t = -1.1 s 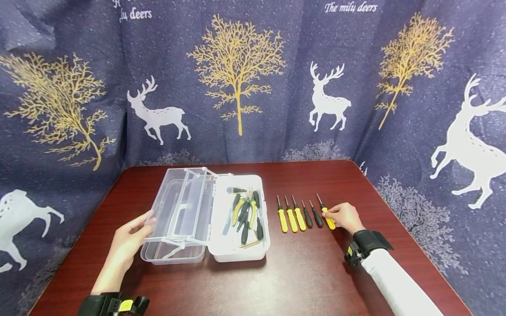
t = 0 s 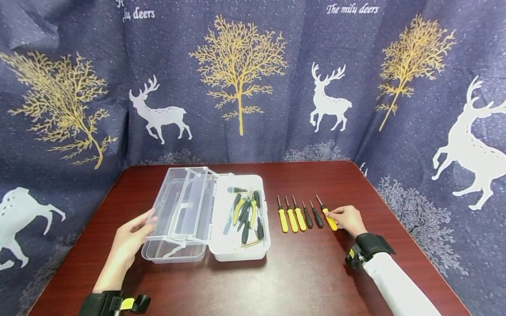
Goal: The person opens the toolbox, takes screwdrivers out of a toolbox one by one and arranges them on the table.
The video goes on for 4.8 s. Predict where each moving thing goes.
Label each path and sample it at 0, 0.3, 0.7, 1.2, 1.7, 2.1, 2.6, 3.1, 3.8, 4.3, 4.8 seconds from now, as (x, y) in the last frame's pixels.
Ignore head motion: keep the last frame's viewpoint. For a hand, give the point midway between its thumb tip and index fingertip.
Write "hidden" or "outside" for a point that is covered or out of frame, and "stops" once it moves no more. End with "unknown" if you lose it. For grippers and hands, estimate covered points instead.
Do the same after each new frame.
right hand: (328, 215) (331, 212) (331, 205) (312, 207) (286, 220) (274, 229) (266, 230) (260, 231) stops

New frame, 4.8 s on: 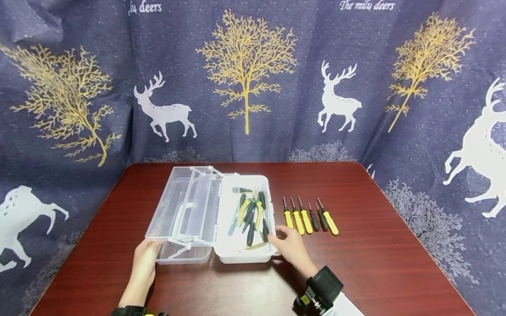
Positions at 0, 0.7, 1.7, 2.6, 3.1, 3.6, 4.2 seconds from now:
white plastic toolbox with clear lid: (221, 217) (222, 216) (221, 216) (225, 214) (227, 214) (231, 213) (236, 213)
left hand: (162, 238) (154, 228) (145, 216) (165, 200) (171, 196) (182, 192) (193, 186)

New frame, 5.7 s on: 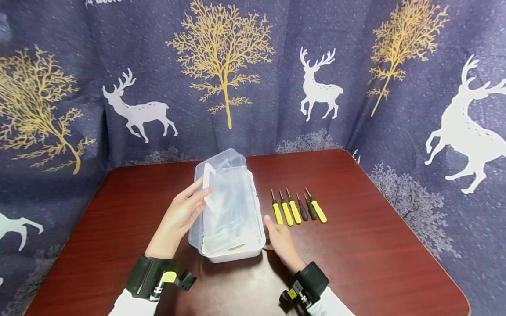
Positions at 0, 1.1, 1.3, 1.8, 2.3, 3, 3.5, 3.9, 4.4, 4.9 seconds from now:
left hand: (205, 185) (225, 188) (226, 188) (227, 189) (228, 190) (233, 189) (242, 194) (241, 201) (246, 204) (236, 195)

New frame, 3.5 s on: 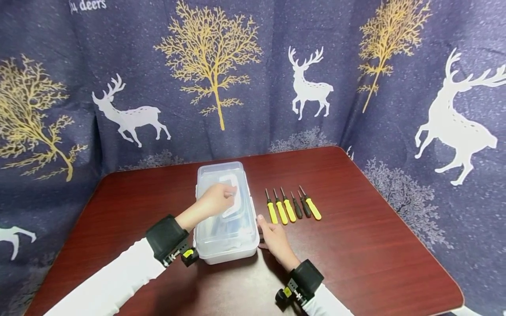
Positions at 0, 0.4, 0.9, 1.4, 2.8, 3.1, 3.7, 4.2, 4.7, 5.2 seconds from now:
left hand: (233, 194) (232, 201) (237, 205) (227, 196) (204, 226) stops
right hand: (254, 224) (254, 224) (254, 223) (253, 224) (253, 192) (249, 190) (253, 192) (257, 187) (249, 187) (248, 191)

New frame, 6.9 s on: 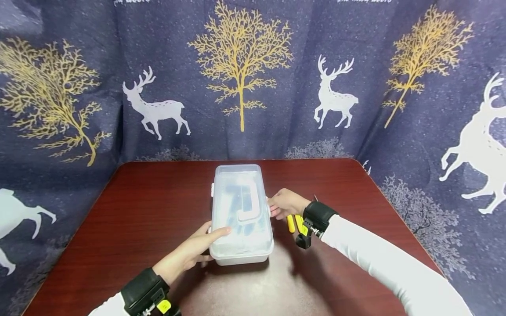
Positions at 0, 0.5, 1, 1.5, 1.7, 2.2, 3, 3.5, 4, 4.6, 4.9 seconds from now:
left hand: (222, 226) (222, 226) (221, 226) (202, 191) (205, 174) (222, 174) (216, 177) (204, 182) (197, 187) (195, 192) (196, 196)
right hand: (265, 208) (265, 207) (266, 205) (269, 230) (264, 236) (263, 234) (263, 234) (264, 228) (275, 213) (279, 197) (280, 191)

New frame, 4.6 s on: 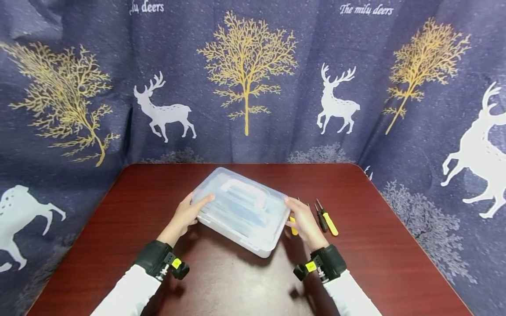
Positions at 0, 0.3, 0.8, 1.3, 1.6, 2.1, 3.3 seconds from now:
white plastic toolbox with clear lid: (241, 211) (242, 210) (242, 208) (244, 207) (245, 207) (245, 207) (249, 183)
left hand: (202, 193) (202, 197) (206, 204) (208, 209) (208, 210) (207, 199) (215, 174)
right hand: (283, 199) (284, 193) (283, 185) (280, 179) (282, 177) (283, 196) (282, 172)

